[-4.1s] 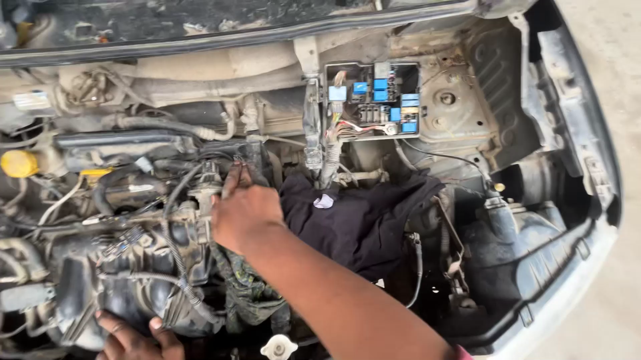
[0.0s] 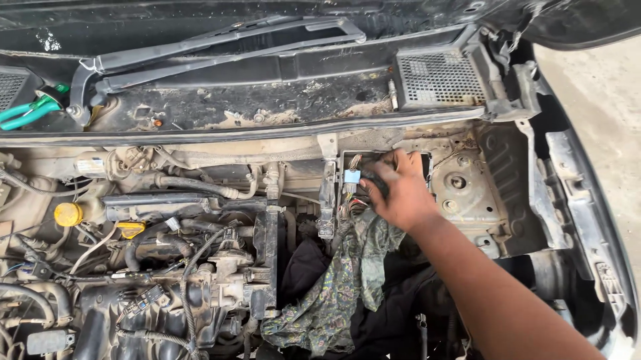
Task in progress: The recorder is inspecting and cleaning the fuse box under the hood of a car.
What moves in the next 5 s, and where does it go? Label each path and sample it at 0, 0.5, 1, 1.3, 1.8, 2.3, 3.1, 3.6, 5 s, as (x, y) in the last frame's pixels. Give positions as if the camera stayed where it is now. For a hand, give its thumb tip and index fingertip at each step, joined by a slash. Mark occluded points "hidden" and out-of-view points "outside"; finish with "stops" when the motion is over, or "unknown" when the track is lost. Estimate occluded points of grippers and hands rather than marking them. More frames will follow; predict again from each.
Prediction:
green patterned rag: (346, 280) (345, 285) (339, 281) (341, 282) (337, 269) (338, 272) (361, 260) (364, 258) (357, 256)
right hand: (366, 184)/(366, 168) (371, 182)/(374, 170) (365, 182)/(373, 168) (362, 177)/(378, 168) (358, 173)/(379, 174) (361, 173)/(379, 171) (363, 171)/(380, 169) (364, 171)/(378, 171) (365, 182)/(361, 169)

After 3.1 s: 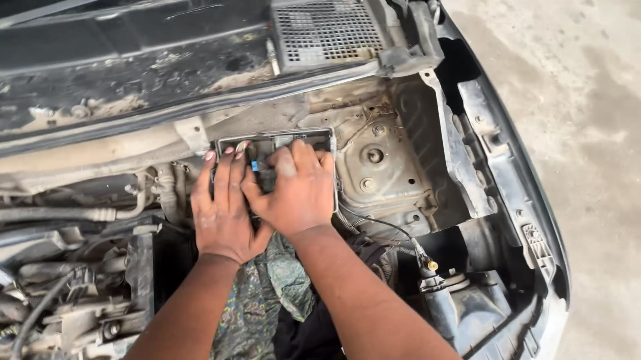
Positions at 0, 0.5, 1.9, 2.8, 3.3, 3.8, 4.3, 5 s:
green patterned rag: (262, 290) (269, 284) (259, 281) (249, 268) (257, 271) stops
small blue relay: (254, 166) (254, 166) (254, 166) (254, 166) (242, 170) hidden hidden (240, 140)
left hand: (278, 212)/(244, 159) (276, 207)/(240, 161) (267, 214)/(220, 166) (266, 215)/(224, 161) (266, 215)/(224, 159) (273, 217)/(241, 162) (265, 215)/(224, 168) (265, 221)/(226, 168)
right hand: (249, 174)/(270, 166) (251, 173)/(270, 168) (259, 185)/(250, 169) (298, 227)/(309, 221) (242, 181)/(235, 162) (241, 188)/(233, 166) (255, 177)/(252, 170) (257, 150)/(263, 143)

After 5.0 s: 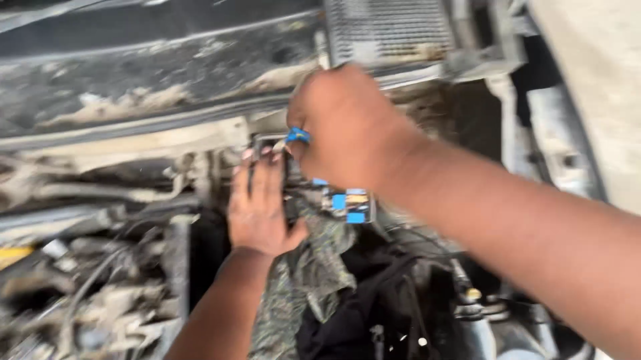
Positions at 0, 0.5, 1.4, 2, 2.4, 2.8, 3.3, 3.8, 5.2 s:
small blue relay: (296, 137) (373, 153) (368, 171) (365, 177) (292, 183) (315, 184) (299, 169) (294, 175) (295, 177)
left hand: (308, 221)/(275, 162) (307, 212)/(272, 158) (302, 221)/(272, 157) (242, 241)/(208, 203) (259, 249)/(248, 188) (254, 249)/(238, 187) stops
right hand: (316, 152)/(322, 144) (392, 163)/(376, 145) (386, 166)/(370, 159) (379, 176)/(369, 160) (299, 191)/(302, 167) (306, 190)/(295, 163) (307, 173)/(303, 146) (302, 182)/(295, 159) (298, 187)/(295, 165)

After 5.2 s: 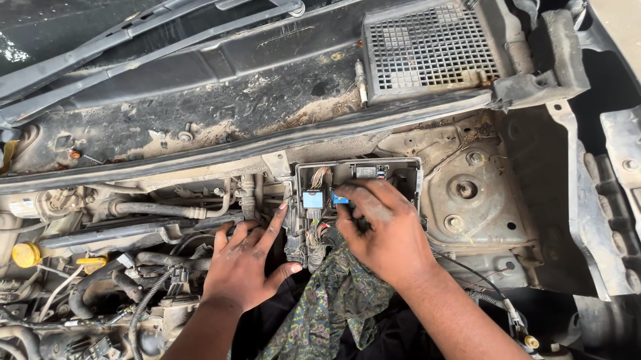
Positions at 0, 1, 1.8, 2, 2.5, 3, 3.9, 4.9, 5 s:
green patterned rag: (333, 302) (333, 302) (349, 283) (353, 276) (342, 283) (354, 277) (359, 268) (355, 267) (348, 268)
small blue relay: (340, 198) (365, 243) (362, 238) (354, 230) (342, 234) (349, 219) hidden (345, 227) (341, 232)
left hand: (300, 266)/(282, 202) (296, 268)/(278, 204) (320, 244)/(314, 240) (328, 242)/(326, 233) (306, 232)/(324, 248) (335, 261)/(329, 223) (342, 250)/(344, 235) (337, 257)/(336, 237) (330, 251)/(338, 241)
right hand: (340, 212)/(337, 191) (372, 251)/(370, 224) (365, 250)/(362, 227) (357, 244)/(355, 221) (347, 252)/(339, 224) (362, 235)/(346, 209) (355, 267)/(354, 218) (355, 262)/(339, 215) (362, 260)/(341, 219)

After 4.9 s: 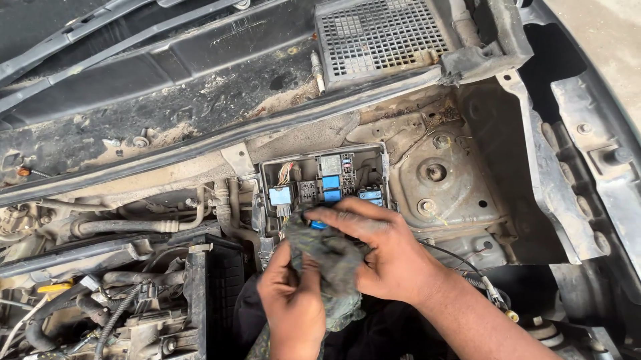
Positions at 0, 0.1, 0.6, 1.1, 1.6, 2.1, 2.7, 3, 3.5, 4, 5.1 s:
green patterned rag: (333, 265) (326, 268) (330, 271) (324, 276) (315, 262) (317, 267) (308, 259) (319, 265) (331, 280) (314, 296) (317, 296)
left hand: (316, 258)/(314, 238) (308, 253)/(316, 242) (313, 252)/(311, 231) (287, 234)/(306, 239) (290, 240)/(300, 231) (298, 253)/(309, 255) (296, 242)/(312, 243) (283, 234)/(311, 235) (285, 249)/(308, 238) (288, 283)/(278, 288) (302, 293)/(285, 291)
right hand: (331, 259)/(310, 213) (338, 258)/(313, 217) (332, 229)/(324, 203) (327, 243)/(319, 223) (330, 244)/(324, 214) (323, 240)/(317, 218) (325, 246)/(319, 224) (327, 241)/(320, 221) (332, 239)/(320, 221) (331, 224)/(320, 208) (311, 209)/(290, 183)

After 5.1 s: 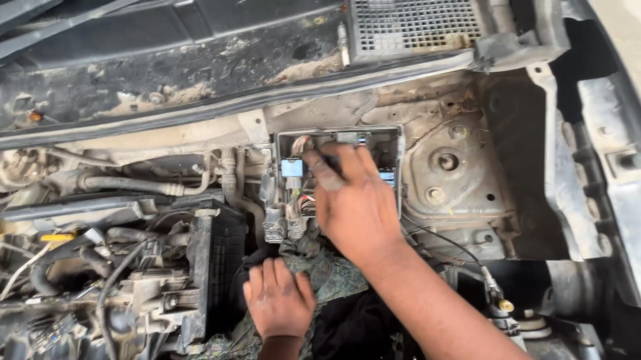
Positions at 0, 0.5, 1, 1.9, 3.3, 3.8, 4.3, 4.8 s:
green patterned rag: (316, 275) (316, 282) (329, 271) (309, 269) (309, 284) (307, 284) (309, 283) (315, 286)
left hand: (299, 272)/(283, 268) (299, 270)/(283, 266) (295, 170)/(250, 182) (300, 188)/(274, 193) (308, 192)/(284, 194) (309, 195)/(283, 214) (309, 196)/(291, 212) (315, 198)/(298, 211)
right hand: (324, 183)/(307, 153) (330, 176)/(314, 148) (325, 179)/(315, 154) (319, 177)/(310, 154) (359, 183)/(329, 167) (373, 156)/(334, 171) (371, 171)/(372, 170) (362, 168)/(358, 168)

